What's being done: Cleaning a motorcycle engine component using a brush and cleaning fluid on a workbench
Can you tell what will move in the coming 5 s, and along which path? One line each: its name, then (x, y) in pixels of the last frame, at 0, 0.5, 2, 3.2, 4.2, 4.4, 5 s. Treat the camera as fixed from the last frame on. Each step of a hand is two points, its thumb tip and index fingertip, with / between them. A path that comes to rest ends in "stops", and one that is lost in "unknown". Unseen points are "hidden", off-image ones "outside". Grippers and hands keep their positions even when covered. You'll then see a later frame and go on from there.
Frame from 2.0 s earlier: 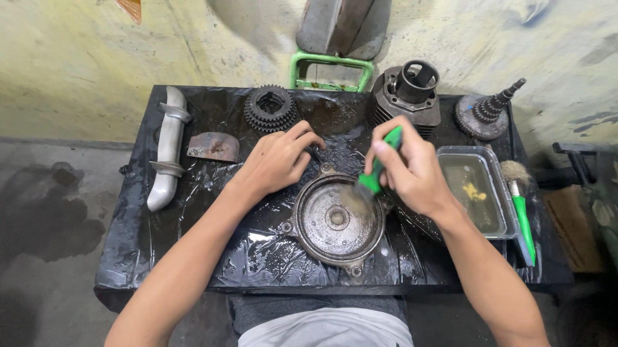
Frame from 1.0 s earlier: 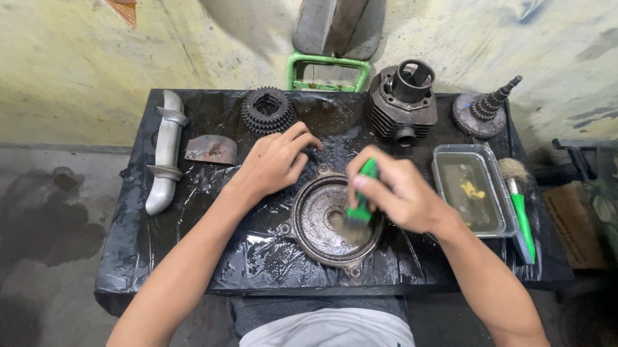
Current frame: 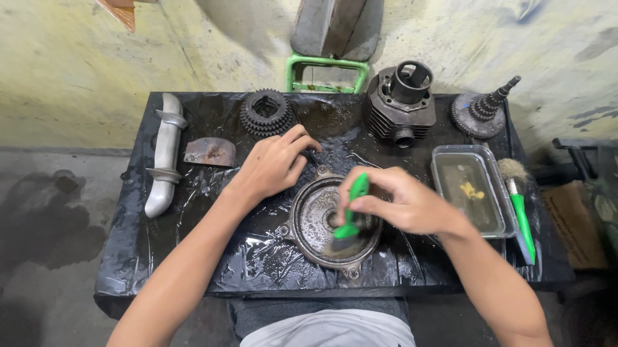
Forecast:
green-handled flat brush: (350, 217) (356, 173) (484, 155) (403, 154) (413, 170) (419, 178) (418, 165)
round metal engine cover: (334, 221) (334, 221) (340, 200) stops
left hand: (300, 156)/(313, 150) (320, 166)/(323, 169) (328, 166)/(316, 151) (328, 164)/(327, 148) (324, 166)/(326, 151) stops
right hand: (341, 210)/(335, 212) (357, 164)/(351, 161) (494, 122)/(491, 134) (415, 133)/(407, 139) (431, 149)/(420, 159) (445, 159)/(435, 164) (439, 157)/(434, 152)

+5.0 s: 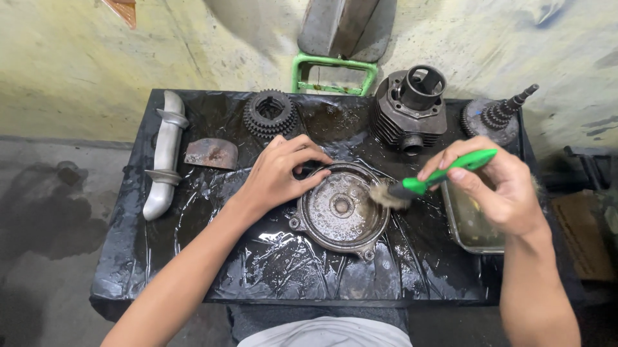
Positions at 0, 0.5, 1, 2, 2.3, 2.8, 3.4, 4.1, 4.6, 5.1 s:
green-handled flat brush: (428, 180) (438, 153) (390, 160) (389, 146) (389, 153) (389, 161) (383, 146) (380, 168) (355, 170) (362, 176)
left hand: (329, 173)/(330, 164) (329, 174)/(330, 164) (329, 173)/(330, 164) (323, 170)/(338, 151) (329, 171)/(331, 155) (336, 173)/(334, 156) (326, 169)/(315, 167) (326, 162)/(312, 157) (326, 164)/(314, 159) (328, 157)/(314, 152)
right hand: (451, 173)/(445, 167) (457, 145)/(437, 147) (392, 151)/(381, 157) (395, 138)/(386, 141) (394, 145)/(383, 148) (390, 156)/(383, 160) (388, 139)/(379, 142) (378, 164)/(373, 168) (356, 168)/(348, 174) (362, 173)/(359, 178)

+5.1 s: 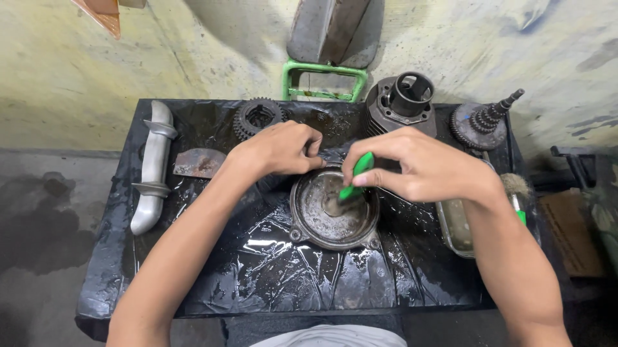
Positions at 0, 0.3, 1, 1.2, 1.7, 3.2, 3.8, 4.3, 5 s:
green-handled flat brush: (352, 184) (352, 183) (339, 189) (336, 192) (342, 202) (304, 196) (308, 164) (348, 141) (381, 141)
round metal engine cover: (333, 205) (331, 194) stops
left hand: (319, 164)/(305, 159) (311, 157)/(296, 154) (312, 159)/(296, 160) (311, 159)/(297, 161) (311, 160)/(295, 161) (304, 127)/(292, 136) (306, 109)/(310, 97) (296, 155)/(298, 152) (277, 183)/(284, 180)
right hand: (352, 181)/(349, 186) (345, 178)/(343, 183) (330, 181)/(323, 183) (335, 177)/(326, 180) (329, 188)/(328, 196) (311, 207)/(311, 214) (321, 171)/(314, 177) (355, 146)/(350, 150) (377, 133)/(373, 131)

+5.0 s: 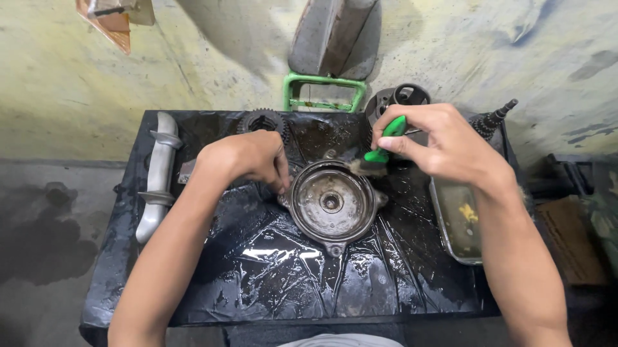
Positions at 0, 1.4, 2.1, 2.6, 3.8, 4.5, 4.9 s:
green-handled flat brush: (381, 149) (366, 150) (384, 141) (372, 135) (396, 163) (400, 169) (391, 179)
left hand: (280, 190)/(286, 188) (311, 179)/(310, 164) (310, 177)/(309, 164) (312, 177)/(309, 165) (308, 180)/(305, 168) (306, 183)/(303, 169) (306, 186)/(302, 171)
right hand: (378, 142)/(373, 140) (375, 153)/(367, 152) (378, 129)/(379, 131) (372, 122)/(366, 120) (390, 137)/(389, 144) (391, 144)/(395, 152) (376, 167)/(383, 168)

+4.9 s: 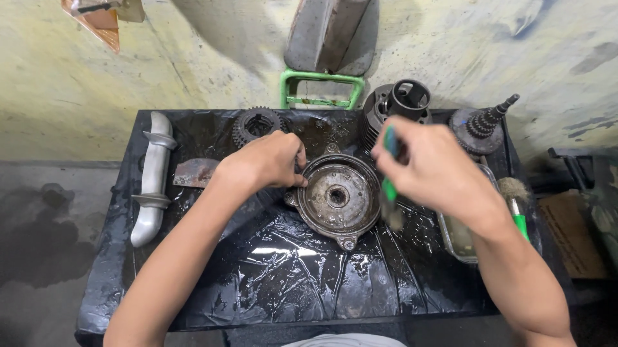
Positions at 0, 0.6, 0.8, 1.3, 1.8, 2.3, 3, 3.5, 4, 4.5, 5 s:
green-handled flat brush: (390, 178) (384, 188) (358, 215) (357, 201) (325, 208) (321, 214) (319, 231) (331, 233) (339, 228) (349, 240) (323, 217)
left hand: (303, 186)/(299, 172) (303, 189)/(296, 175) (302, 189)/(297, 175) (302, 189)/(297, 174) (300, 191)/(297, 173) (264, 173)/(296, 170) (272, 187)/(285, 166) (272, 187)/(285, 168) (270, 184)/(285, 167) (267, 184)/(285, 169) (273, 183)/(282, 166)
right hand: (375, 167)/(381, 167) (366, 168)/(376, 173) (338, 198)/(347, 202) (337, 188)/(344, 190) (324, 204)/(321, 206) (325, 222)/(325, 224) (333, 240)/(330, 253) (355, 235)/(351, 257) (359, 230)/(354, 245) (365, 235)/(370, 258) (333, 222)/(332, 229)

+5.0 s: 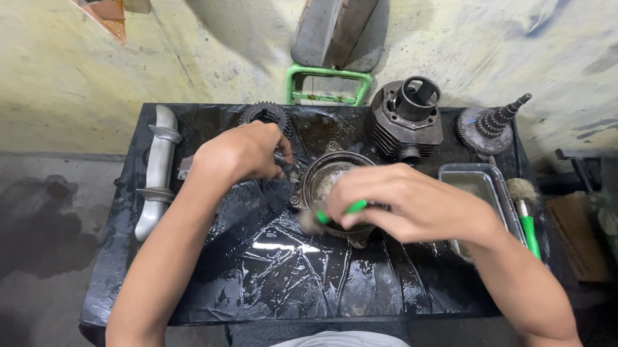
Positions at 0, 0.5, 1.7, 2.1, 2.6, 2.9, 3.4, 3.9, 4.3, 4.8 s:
green-handled flat brush: (331, 214) (322, 187) (354, 140) (366, 143) (374, 134) (380, 137) (484, 159) (501, 149) (485, 116) (476, 117)
left hand: (278, 179)/(287, 162) (282, 171)/(279, 160) (280, 172)/(279, 169) (301, 182)/(300, 181) (308, 171)/(301, 171) (305, 176)/(301, 174) (290, 174)/(297, 185) (300, 181)/(299, 181) stops
right hand: (341, 220)/(339, 227) (324, 180)/(318, 185) (351, 129)/(349, 126) (364, 127)/(366, 124) (368, 115)/(370, 109) (370, 125)/(372, 120) (486, 130)/(480, 134) (514, 114)/(511, 120) (497, 66)/(501, 68) (486, 72)/(491, 74)

